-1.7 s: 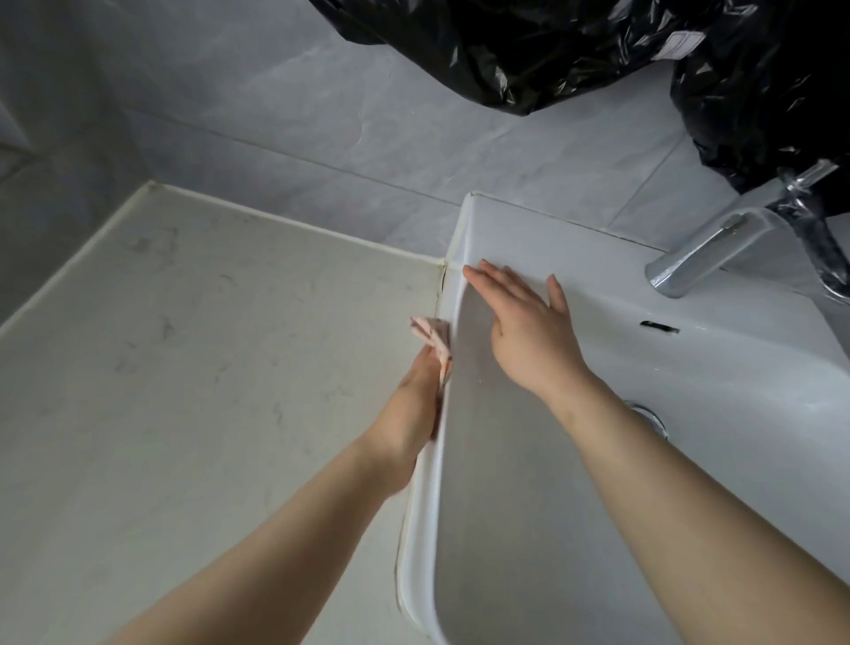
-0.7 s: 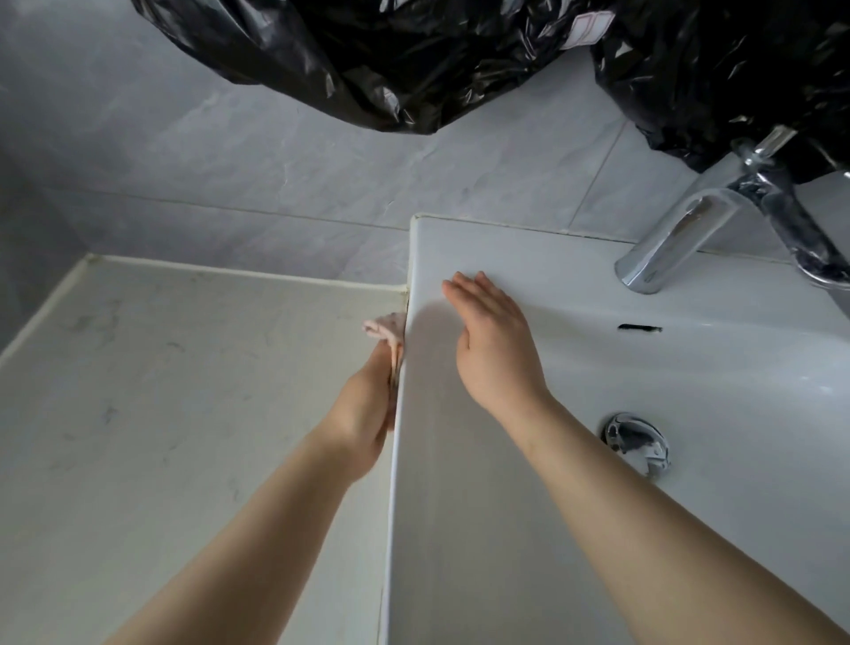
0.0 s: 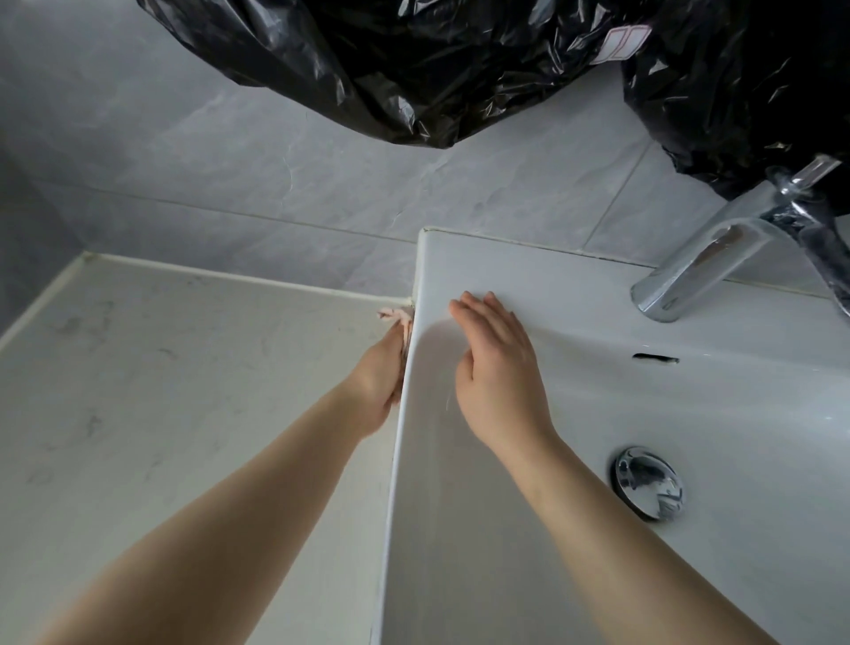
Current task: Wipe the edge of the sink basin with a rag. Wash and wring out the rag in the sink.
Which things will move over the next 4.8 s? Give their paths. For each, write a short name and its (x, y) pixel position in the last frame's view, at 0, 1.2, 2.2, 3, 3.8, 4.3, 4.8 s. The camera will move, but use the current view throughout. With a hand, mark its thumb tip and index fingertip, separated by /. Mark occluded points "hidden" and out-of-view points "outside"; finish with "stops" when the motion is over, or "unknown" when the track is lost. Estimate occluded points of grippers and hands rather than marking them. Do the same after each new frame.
pink dotted rag: (398, 322) (429, 306) (410, 425) (374, 518) outside (764, 548) (748, 394)
chrome faucet handle: (814, 172) (814, 172) (814, 172) (814, 172) (814, 172) (814, 172) (793, 194)
left hand: (416, 311)/(441, 339) (418, 311)/(438, 288) (410, 416)/(420, 374) (383, 508)/(407, 579) outside (811, 451)/(778, 524) (755, 378)/(787, 408)
right hand: (484, 348)/(459, 305) (473, 352)/(459, 310) (483, 354)/(461, 300) (451, 452)/(434, 400) outside outside outside

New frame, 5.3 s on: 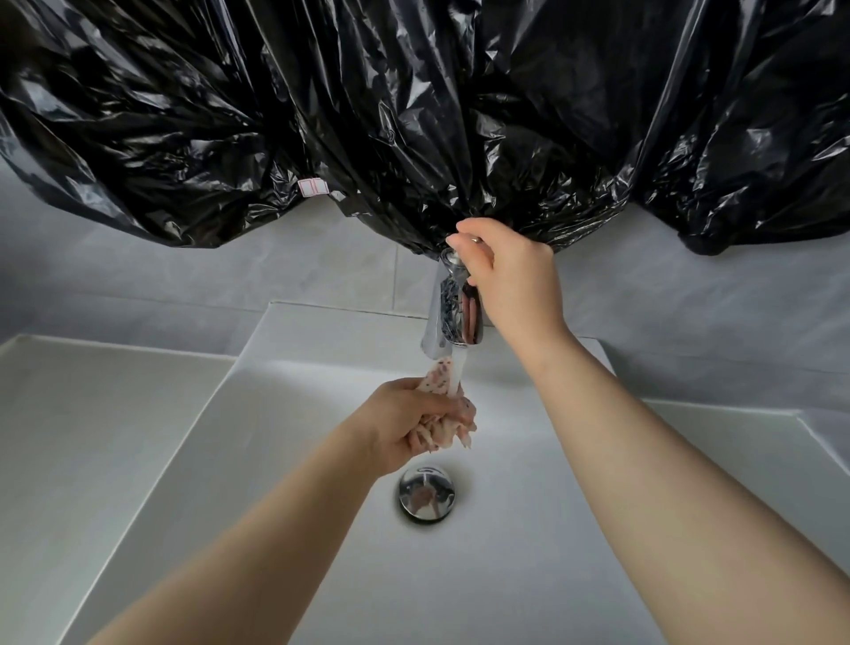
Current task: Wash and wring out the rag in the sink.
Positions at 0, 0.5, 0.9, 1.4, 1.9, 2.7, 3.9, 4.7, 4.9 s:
pink dotted rag: (445, 415) (454, 422) (437, 452) (435, 454) (430, 450) (430, 439) hidden (443, 488) (433, 472)
left hand: (467, 422)/(463, 413) (456, 436)/(460, 426) (455, 467)/(443, 424) (418, 402)/(435, 424) (427, 402)/(433, 425) (411, 397)/(411, 413) (435, 421)/(454, 435) (443, 418)/(454, 429) (434, 426)/(449, 440)
right hand: (453, 234)/(457, 227) (458, 228)/(463, 209) (453, 412)/(430, 425) (458, 416)/(460, 397) (469, 388)/(469, 389) (485, 406)/(472, 414) (430, 401)/(423, 427) (446, 408)/(425, 425) (444, 419)/(432, 438)

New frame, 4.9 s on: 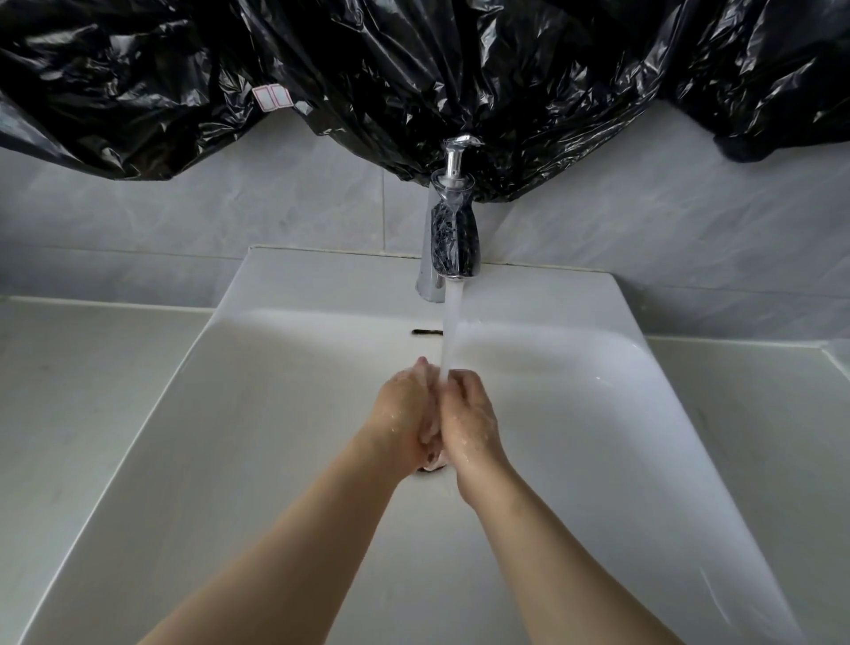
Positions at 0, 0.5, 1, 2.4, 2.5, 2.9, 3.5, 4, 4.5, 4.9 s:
pink dotted rag: (432, 419) (433, 440) (434, 462) (437, 389) (437, 384) (438, 394) (440, 410) (452, 446) (434, 417) (368, 392)
left hand: (431, 372)/(447, 386) (448, 383)/(466, 401) (448, 382)/(462, 406) (442, 357)/(441, 355) (439, 362)/(426, 346) (444, 362)/(454, 364) (444, 363)/(461, 367) (461, 352)/(479, 366) (452, 375)/(452, 355) (350, 372)/(358, 373)
right hand: (442, 364)/(430, 384) (430, 356)/(431, 392) (440, 357)/(444, 386) (444, 353)/(418, 361) (440, 353)/(417, 353) (451, 342)/(428, 371) (447, 349)/(424, 354) (463, 339)/(433, 344) (440, 346)/(420, 343) (416, 377)/(407, 372)

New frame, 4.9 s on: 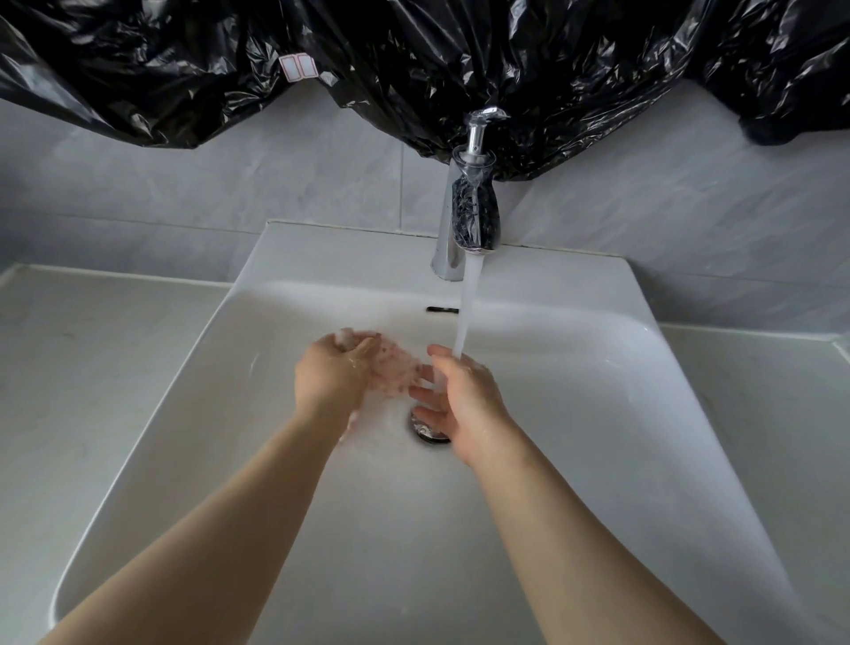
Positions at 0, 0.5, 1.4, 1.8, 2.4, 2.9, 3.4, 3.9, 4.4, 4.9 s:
pink dotted rag: (382, 366) (333, 369) (464, 405) (435, 416) (464, 355) (434, 347) (447, 378) (458, 367) (432, 359) (445, 394)
chrome faucet handle: (479, 124) (479, 124) (479, 124) (479, 124) (479, 124) (479, 124) (479, 124) (479, 124) (472, 161) (477, 164)
left hand: (365, 346)/(374, 346) (347, 349)/(344, 352) (449, 329)/(478, 359) (448, 344)/(458, 361) (409, 317)/(420, 322) (397, 238)/(398, 270) (463, 346)/(458, 309) (449, 351)/(456, 337) (419, 330)/(443, 319) (426, 420)/(443, 341)
right hand: (430, 352)/(421, 346) (438, 364)/(428, 365) (450, 332)/(439, 352) (441, 330)/(429, 371) (484, 305)/(514, 328) (472, 337)/(509, 336) (451, 311)/(446, 314) (516, 268)/(502, 248) (511, 213)/(486, 172) (453, 388)/(440, 355)

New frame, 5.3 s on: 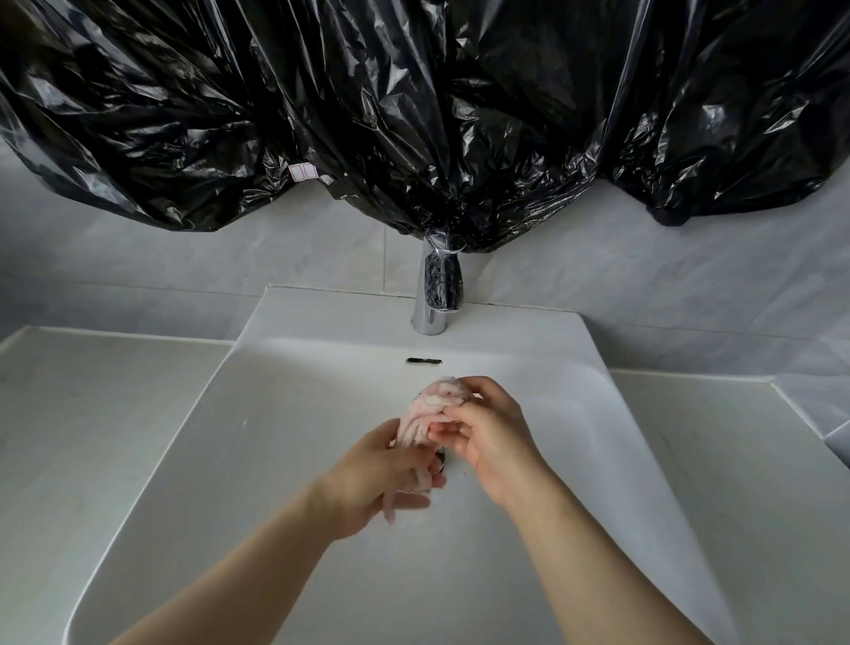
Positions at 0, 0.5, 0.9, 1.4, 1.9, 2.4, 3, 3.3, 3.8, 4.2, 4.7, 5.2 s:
pink dotted rag: (425, 419) (404, 440) hidden hidden hidden hidden (422, 438) (418, 402) (433, 434) (445, 414) (412, 378) (405, 418)
left hand: (437, 464)/(440, 444) (419, 477)/(424, 454) (408, 462)/(411, 456) (409, 433)/(404, 438) (438, 501)/(412, 476) (402, 448)/(404, 457) (421, 462)/(414, 415) (402, 381)/(393, 394) (446, 399)/(448, 392) (441, 374)/(438, 356) (388, 316)/(422, 338) (362, 373)/(383, 370)
right hand: (433, 408)/(439, 394) (441, 458)/(399, 410) (430, 456)/(429, 460) (411, 479)/(417, 467) (424, 428)/(417, 426) (427, 472)/(409, 463) (425, 422)/(421, 416) (452, 383)/(444, 380) (463, 314)/(455, 325) (423, 341)/(434, 303) (487, 317)/(482, 312) (460, 386)/(445, 394)

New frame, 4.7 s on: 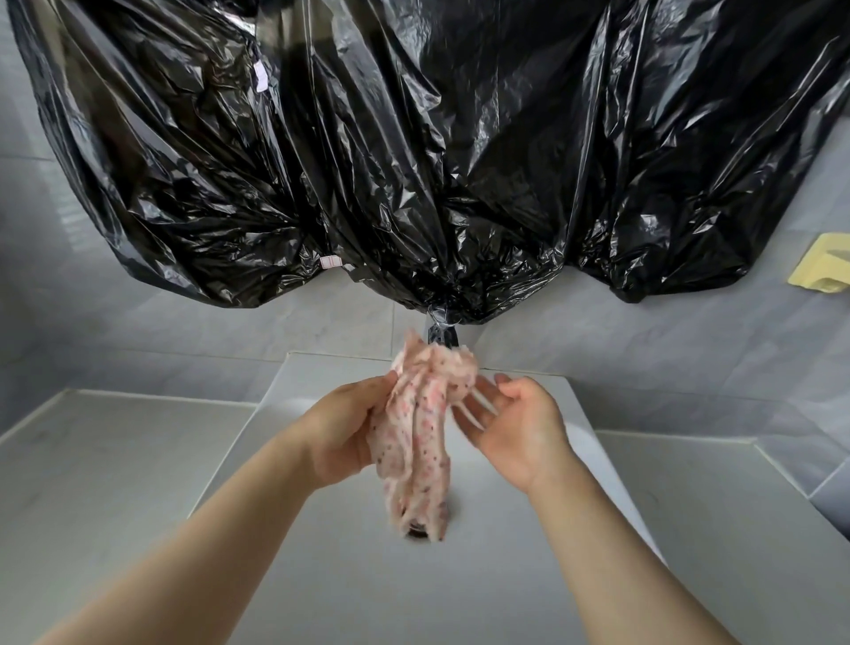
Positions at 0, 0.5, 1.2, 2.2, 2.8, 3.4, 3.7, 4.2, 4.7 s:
pink dotted rag: (418, 428) (411, 466) (366, 471) (391, 443) (393, 446) (426, 506) (444, 496) (532, 453) (505, 395)
left hand: (399, 376)/(426, 395) (375, 426)/(392, 424) (391, 429)/(398, 394) (350, 417)/(360, 395) (341, 417)/(354, 388) (393, 459)/(393, 457) (438, 430)/(448, 444) (500, 438)/(495, 407) (480, 384)/(477, 372)
right hand: (479, 377)/(474, 373) (458, 438)/(446, 445) (406, 463)/(407, 474) (455, 442)/(475, 442) (469, 443)/(487, 437) (458, 443)/(474, 456) (479, 396)/(453, 426) (536, 426)/(529, 424) (527, 382)/(522, 379)

